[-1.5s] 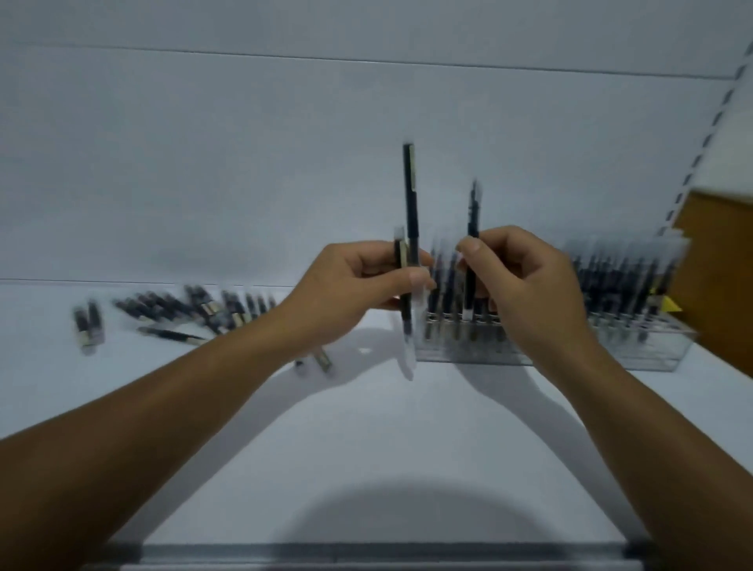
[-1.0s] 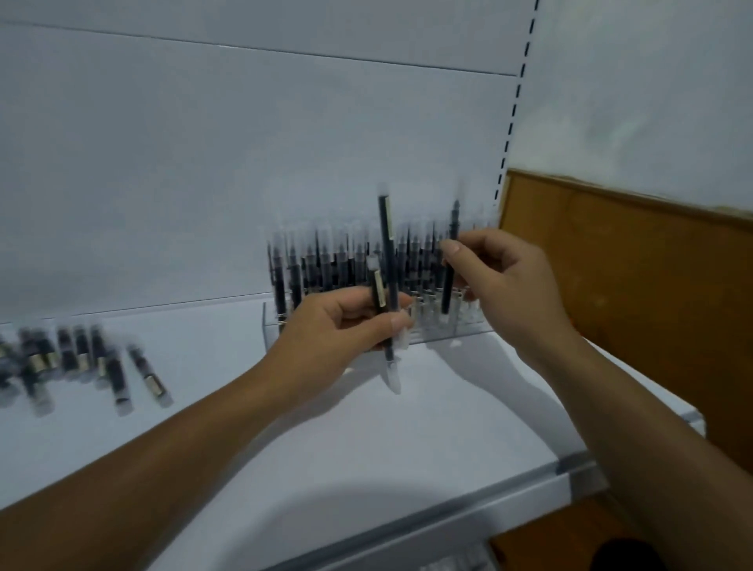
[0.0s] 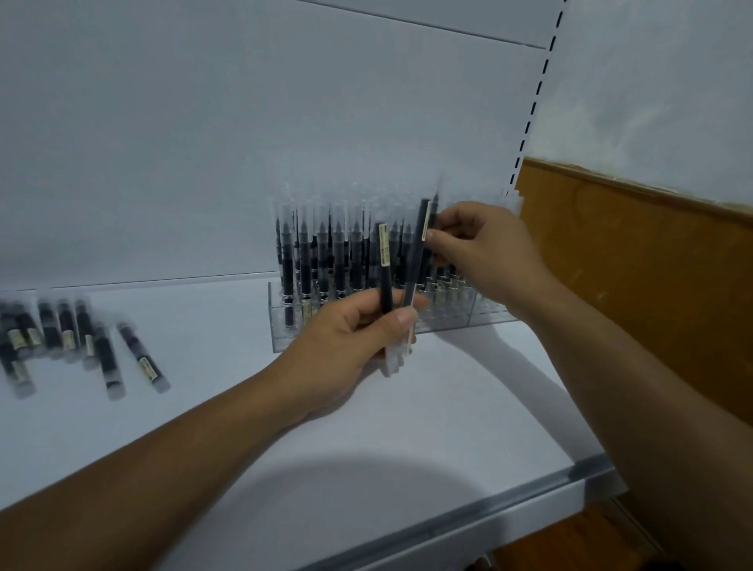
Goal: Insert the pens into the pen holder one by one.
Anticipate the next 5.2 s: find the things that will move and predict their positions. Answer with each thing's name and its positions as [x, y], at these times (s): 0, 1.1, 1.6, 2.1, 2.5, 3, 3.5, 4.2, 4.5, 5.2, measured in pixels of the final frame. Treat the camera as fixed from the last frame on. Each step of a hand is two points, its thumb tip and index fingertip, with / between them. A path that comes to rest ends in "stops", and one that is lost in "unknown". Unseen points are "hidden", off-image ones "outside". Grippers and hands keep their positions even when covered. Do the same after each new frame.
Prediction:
black pen with clear cap: [415, 268] [478, 207] [445, 236] [439, 261] hidden hidden hidden hidden hidden hidden
black pen with clear cap: [386, 294] [396, 265] [399, 270] [405, 271] [407, 281] [498, 192] [458, 236] [447, 261] [455, 267] hidden
left hand: [408, 315]/[428, 301] [377, 271]/[396, 299] [382, 280]/[398, 307] [384, 292]/[403, 293] [391, 299]/[404, 295] [427, 350]/[421, 280] [419, 352]/[418, 284] [416, 353]/[418, 292] [412, 354]/[421, 296] [47, 373]/[65, 318]
right hand: [424, 231]/[426, 230] [472, 210]/[471, 198] [433, 241]/[438, 237] [421, 263]/[437, 268] [421, 280]/[413, 253] [482, 218]/[480, 200] [443, 252]/[454, 242] [434, 275]/[451, 282] [443, 278]/[451, 273] [84, 371]/[106, 328]

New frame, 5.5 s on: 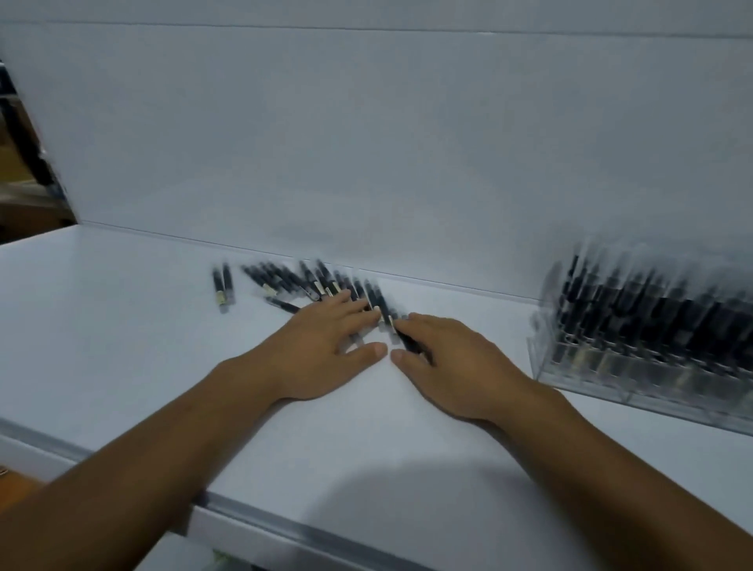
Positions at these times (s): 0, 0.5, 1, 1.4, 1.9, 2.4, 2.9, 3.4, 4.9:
black pen with clear cap: [408, 340] [424, 341] [436, 334] [435, 319] [447, 280] outside outside outside hidden
black pen with clear cap: hidden hidden hidden [373, 299] [394, 273] [657, 353] outside outside outside
black pen with clear cap: hidden hidden hidden [361, 298] [386, 262] [650, 325] outside outside outside
left hand: [385, 342]/[386, 302] [364, 280]/[358, 271] [387, 289]/[360, 285] [377, 292]/[367, 292] [402, 267]/[400, 264] [679, 347]/[657, 317] outside outside outside
right hand: [390, 345]/[389, 327] [418, 340]/[431, 340] [422, 332]/[446, 359] [433, 319]/[446, 345] [435, 281]/[449, 306] outside outside outside outside

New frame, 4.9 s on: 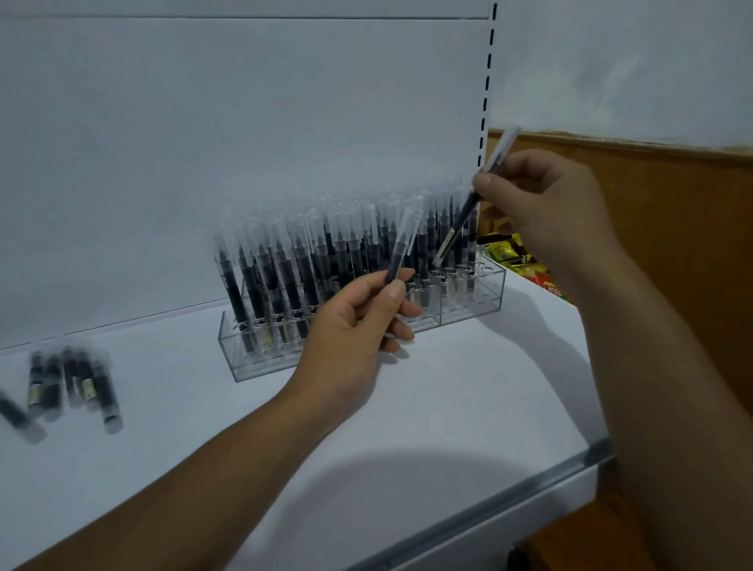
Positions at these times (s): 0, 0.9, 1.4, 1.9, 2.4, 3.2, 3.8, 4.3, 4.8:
black pen with clear cap: [473, 200] [428, 247] hidden hidden hidden hidden hidden hidden hidden
black pen with clear cap: [394, 268] [397, 272] [475, 193] [471, 198] [471, 207] hidden hidden hidden hidden
black pen with clear cap: [106, 393] [106, 393] [106, 393] [106, 393] [106, 393] [106, 393] [106, 393] [131, 405] [146, 399]
left hand: [398, 288]/[413, 271] [402, 291]/[416, 274] [430, 308]/[433, 269] [430, 339]/[426, 277] [430, 340]/[426, 281] [337, 286]/[348, 248] [25, 391]/[17, 355] [40, 410]/[52, 386] outside
right hand: [479, 177]/[479, 176] [431, 236]/[429, 234] [488, 162]/[482, 170] [472, 177]/[473, 178] [469, 183]/[474, 187] [427, 246]/[431, 247] [23, 414]/[64, 401] [81, 387]/[86, 387] [115, 391]/[131, 399]

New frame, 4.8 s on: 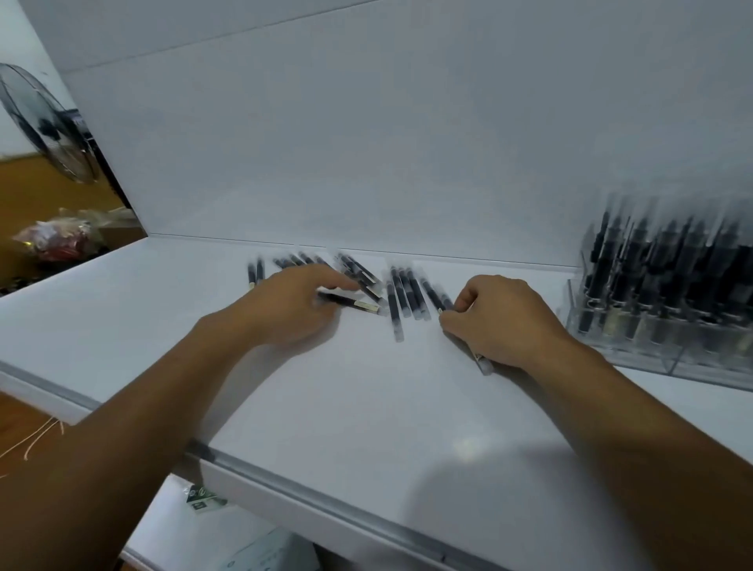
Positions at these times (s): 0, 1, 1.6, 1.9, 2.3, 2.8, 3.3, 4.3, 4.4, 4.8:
black pen with clear cap: [462, 330] [455, 299] [446, 265] [575, 220] outside outside outside hidden hidden hidden
black pen with clear cap: [342, 300] [354, 259] [353, 225] [494, 247] hidden outside outside hidden hidden outside
black pen with clear cap: hidden hidden [375, 232] [442, 220] outside outside outside outside outside outside
left hand: [334, 296]/[363, 287] [352, 271]/[368, 270] [377, 237]/[376, 232] [488, 229]/[492, 218] outside outside outside outside outside outside
right hand: [454, 314]/[458, 326] [440, 276]/[445, 286] [436, 247]/[439, 255] [566, 194]/[572, 203] outside outside outside unknown

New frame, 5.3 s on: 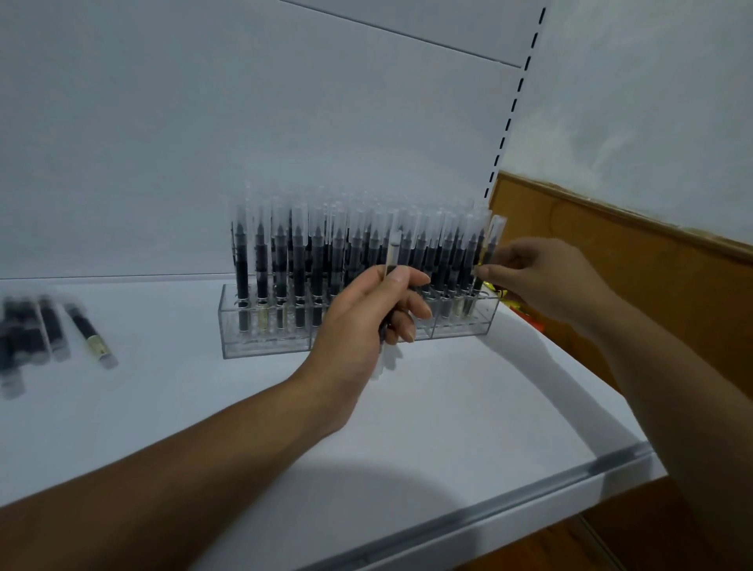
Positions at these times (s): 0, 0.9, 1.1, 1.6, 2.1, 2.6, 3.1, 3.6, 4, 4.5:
black pen with clear cap: [388, 288] [335, 226] [331, 230] [241, 227] [231, 270] hidden hidden hidden hidden hidden
black pen with clear cap: [89, 332] [89, 332] [89, 332] [89, 332] [89, 332] [89, 332] [91, 364] [82, 358] [75, 357] [70, 334]
left hand: [403, 272]/[428, 286] [248, 279]/[255, 263] [227, 336]/[245, 287] [214, 337]/[233, 284] [204, 333]/[231, 287] [21, 319]/[45, 299] outside/[5, 339] outside outside outside
right hand: [477, 264]/[485, 271] [399, 200]/[393, 208] [353, 155]/[348, 165] [234, 154]/[240, 167] [215, 233]/[242, 248] [96, 334]/[98, 345] [65, 339]/[51, 347] [53, 356]/[90, 366] [69, 352]/[80, 375] [62, 327]/[66, 342]

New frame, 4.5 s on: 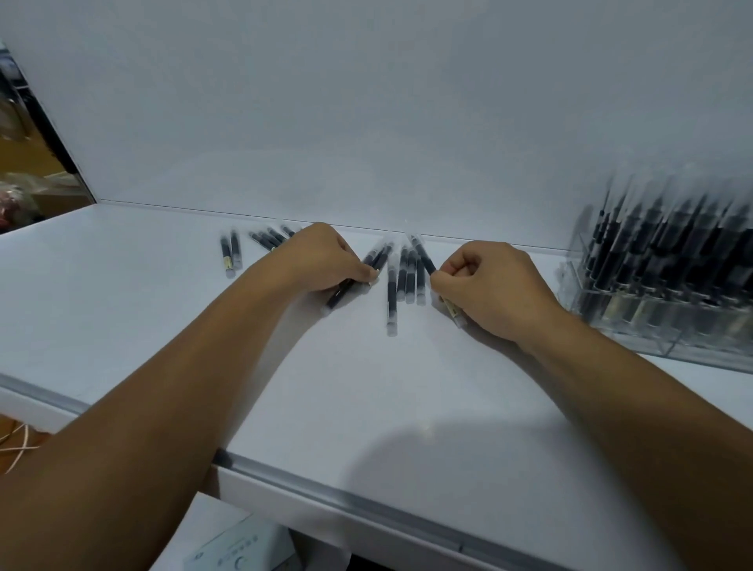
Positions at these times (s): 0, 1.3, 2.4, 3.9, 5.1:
black pen with clear cap: [437, 280] [745, 214] [645, 260] hidden hidden
black pen with clear cap: [368, 273] [621, 163] [636, 212] [678, 261] hidden
black pen with clear cap: [352, 280] [590, 243] [588, 292] [602, 297] [719, 266]
left hand: [380, 274]/[362, 285] [616, 234]/[617, 224] [621, 290]/[623, 275] [623, 298]/[636, 279] [608, 331]/[609, 266]
right hand: [438, 274]/[440, 286] [727, 209]/[738, 208] [629, 268]/[637, 273] [699, 233]/[689, 245] [708, 254]/[731, 280]

